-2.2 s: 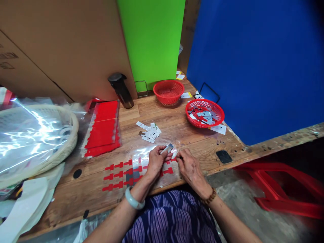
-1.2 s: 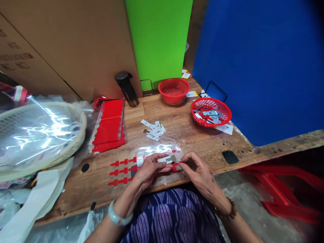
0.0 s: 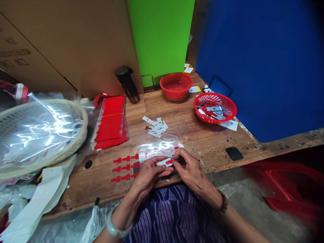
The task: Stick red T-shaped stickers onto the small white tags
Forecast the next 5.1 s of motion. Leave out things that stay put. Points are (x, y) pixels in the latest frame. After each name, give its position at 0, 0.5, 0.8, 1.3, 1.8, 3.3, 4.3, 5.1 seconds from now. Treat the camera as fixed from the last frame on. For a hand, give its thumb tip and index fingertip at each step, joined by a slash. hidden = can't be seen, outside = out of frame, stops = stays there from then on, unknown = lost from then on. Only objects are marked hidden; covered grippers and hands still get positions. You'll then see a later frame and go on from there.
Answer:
right hand: (176, 161)/(175, 162) (175, 161)/(174, 162) (176, 161)/(175, 162) (175, 161)/(175, 162) (175, 160)/(174, 162) (174, 160)/(173, 162) (175, 156)/(171, 156) (165, 161)/(169, 163)

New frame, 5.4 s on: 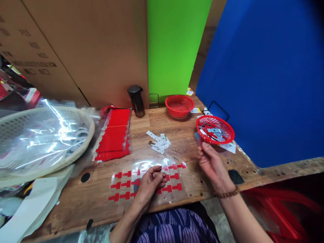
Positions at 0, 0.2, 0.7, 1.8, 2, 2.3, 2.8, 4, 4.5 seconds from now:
small white tag: (197, 138) (201, 131) hidden hidden hidden hidden hidden hidden hidden
small white tag: hidden hidden hidden (176, 182) (178, 182) (176, 178) (176, 158) (174, 156) (174, 166)
red T-shaped sticker: (181, 166) (181, 166) hidden hidden hidden hidden (181, 165) (182, 169) (184, 172)
left hand: (165, 173)/(161, 168) (164, 173)/(161, 170) (165, 173)/(162, 170) (179, 181)/(179, 185) (180, 181)/(180, 184) (177, 178)/(175, 180) (179, 157)/(176, 157) (177, 156)/(175, 156) (177, 171)/(176, 163)
right hand: (201, 144)/(199, 147) (197, 135)/(197, 134) (159, 146)/(157, 144) (181, 176)/(174, 171) (181, 177)/(177, 173) (185, 173)/(182, 164) (187, 165)/(184, 165) (187, 172)/(184, 174) (191, 172)/(192, 173)

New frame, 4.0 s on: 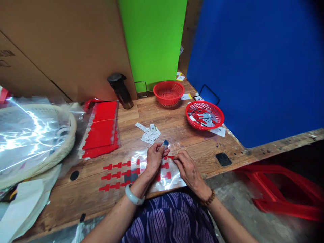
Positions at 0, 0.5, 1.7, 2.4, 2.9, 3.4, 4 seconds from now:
small white tag: (164, 145) (163, 155) (159, 171) stops
red T-shaped sticker: (172, 157) (172, 161) (163, 170) stops
left hand: (166, 145)/(165, 145) (166, 160)/(165, 152) (163, 177)/(162, 166) (163, 175)/(162, 166) (163, 170)/(160, 164) (162, 173)/(161, 165) (163, 174)/(161, 166)
right hand: (177, 160)/(173, 162) (178, 160)/(180, 161) (168, 168)/(168, 170) (168, 168)/(167, 169) (167, 169)/(166, 171) (168, 167)/(167, 170) (168, 166)/(166, 169)

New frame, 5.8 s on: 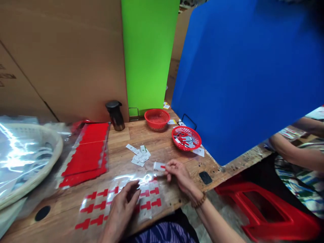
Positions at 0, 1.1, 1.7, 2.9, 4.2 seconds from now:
small white tag: hidden (138, 154) (134, 183) (143, 183) (146, 178)
right hand: (167, 166)/(169, 168) (143, 156)/(143, 155) (140, 187)/(140, 186) (167, 171)/(165, 171) (163, 178)/(161, 181)

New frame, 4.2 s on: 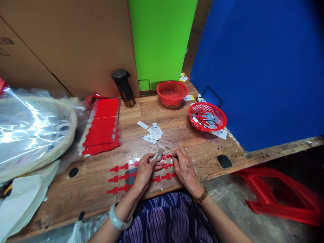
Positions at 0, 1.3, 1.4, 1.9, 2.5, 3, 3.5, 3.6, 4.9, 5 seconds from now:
small white tag: (157, 155) (158, 168) (158, 169) (158, 168) (158, 168) (156, 167) (156, 169) (156, 169) (158, 171) (158, 171)
red T-shaped sticker: (169, 156) (162, 168) (162, 169) (162, 169) (163, 168) (160, 168) (161, 169) (161, 169) (164, 171) (164, 170)
left hand: (160, 157)/(158, 155) (162, 173)/(161, 164) (162, 173)/(161, 164) (163, 174)/(162, 164) (163, 172)/(161, 164) (161, 169)/(159, 163) (160, 171)/(159, 165) (160, 171)/(159, 165) (163, 175)/(161, 169) (163, 175)/(161, 169)
right hand: (176, 158)/(173, 160) (168, 166)/(168, 169) (169, 166)/(168, 169) (169, 166)/(168, 169) (168, 166)/(167, 168) (167, 168)/(167, 171) (168, 165)/(167, 168) (168, 165)/(166, 167) (169, 163)/(168, 156) (171, 160)/(169, 161)

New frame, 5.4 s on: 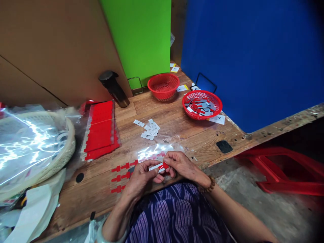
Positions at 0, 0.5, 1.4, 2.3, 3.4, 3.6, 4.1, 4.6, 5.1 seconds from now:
small white tag: (156, 167) (160, 158) hidden hidden hidden hidden hidden hidden hidden
small white tag: hidden hidden hidden (154, 149) (161, 160) (162, 161) (160, 154) stops
red T-shaped sticker: (164, 165) (164, 158) hidden hidden hidden hidden hidden hidden hidden
left hand: (163, 170)/(161, 164) (161, 162)/(158, 155) (161, 163)/(163, 154) (150, 150)/(155, 151) (163, 160)/(164, 158) (162, 160)/(161, 163) (163, 153)/(161, 153) (164, 153)/(161, 151) (163, 154)/(161, 150)
right hand: (163, 158)/(166, 166) (167, 154)/(170, 156) (153, 132)/(152, 131) (163, 149)/(161, 153) (172, 159)/(165, 157) (173, 160)/(167, 151) (178, 157)/(175, 157) (178, 156)/(173, 156) (178, 160)/(177, 163)

